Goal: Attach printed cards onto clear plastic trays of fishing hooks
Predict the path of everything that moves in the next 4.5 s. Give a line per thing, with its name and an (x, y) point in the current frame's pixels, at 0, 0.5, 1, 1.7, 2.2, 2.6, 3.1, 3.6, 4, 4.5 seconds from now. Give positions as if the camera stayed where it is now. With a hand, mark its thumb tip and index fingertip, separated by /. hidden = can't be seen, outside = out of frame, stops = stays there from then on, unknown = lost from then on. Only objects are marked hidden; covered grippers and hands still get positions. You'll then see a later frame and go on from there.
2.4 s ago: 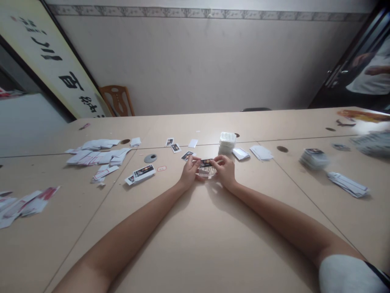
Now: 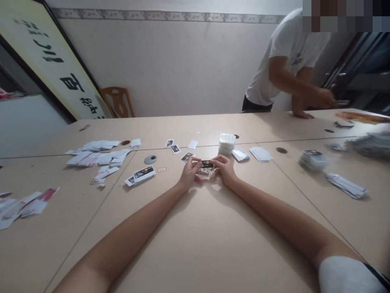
left hand: (205, 161)/(200, 162) (205, 164)/(199, 159) (209, 169)/(203, 159) (212, 170)/(205, 161) (211, 170)/(204, 162) (211, 169)/(203, 162) (210, 169)/(202, 162) (211, 172)/(203, 163) (210, 168)/(203, 164) (209, 167)/(201, 163)
right hand: (210, 160)/(214, 163) (209, 163)/(210, 159) (206, 164)/(207, 162) (207, 166)/(206, 167) (206, 166)/(205, 169) (208, 166)/(207, 168) stops

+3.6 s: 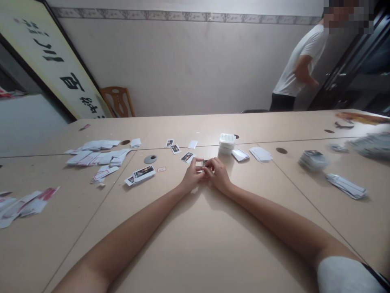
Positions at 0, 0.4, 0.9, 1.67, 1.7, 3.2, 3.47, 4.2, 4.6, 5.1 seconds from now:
right hand: (206, 167)/(207, 168) (206, 166)/(208, 168) (207, 166)/(209, 168) (208, 164)/(210, 167) (208, 164)/(210, 167) (205, 166)/(204, 170) (204, 167)/(201, 170) (204, 167)/(200, 169) (214, 156)/(211, 154) (206, 162)/(209, 158)

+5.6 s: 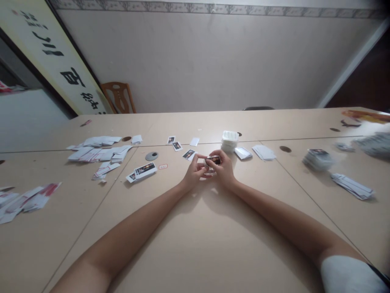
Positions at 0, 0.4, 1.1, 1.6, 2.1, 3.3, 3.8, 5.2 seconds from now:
right hand: (209, 159)/(211, 157) (207, 161)/(211, 158) (219, 151)/(215, 155) (216, 156)/(214, 153) (216, 156)/(213, 155) (217, 155)/(217, 157) (216, 159)/(215, 161) (212, 159)/(213, 164)

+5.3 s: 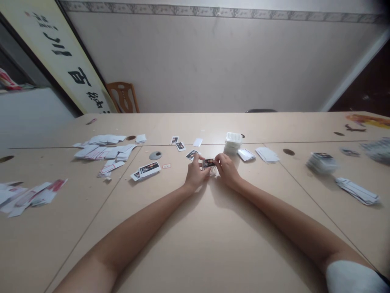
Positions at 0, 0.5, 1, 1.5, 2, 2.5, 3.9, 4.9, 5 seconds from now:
left hand: (212, 168)/(204, 161) (211, 167)/(204, 161) (211, 167)/(204, 161) (211, 166)/(204, 161) (213, 165)/(204, 161) (212, 164)/(202, 160) (210, 159)/(204, 160) stops

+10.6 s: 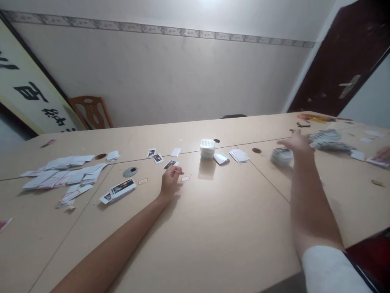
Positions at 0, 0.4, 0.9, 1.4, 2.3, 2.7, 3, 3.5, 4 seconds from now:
clear plastic tray of fishing hooks: (207, 144) (207, 144) (207, 144) (206, 146) (187, 172) stops
left hand: (180, 167)/(182, 174) (171, 170)/(172, 163) (173, 172)/(173, 172) (172, 172)/(173, 167) (172, 173)/(172, 164) (173, 172)/(174, 169) (171, 170)/(167, 164) (172, 170)/(169, 163) (167, 166)/(164, 160)
right hand: (274, 134)/(296, 128) (238, 130)/(250, 111) (210, 157)/(208, 147) (210, 149)/(207, 144) (193, 174)/(187, 169) (189, 174)/(188, 170) stops

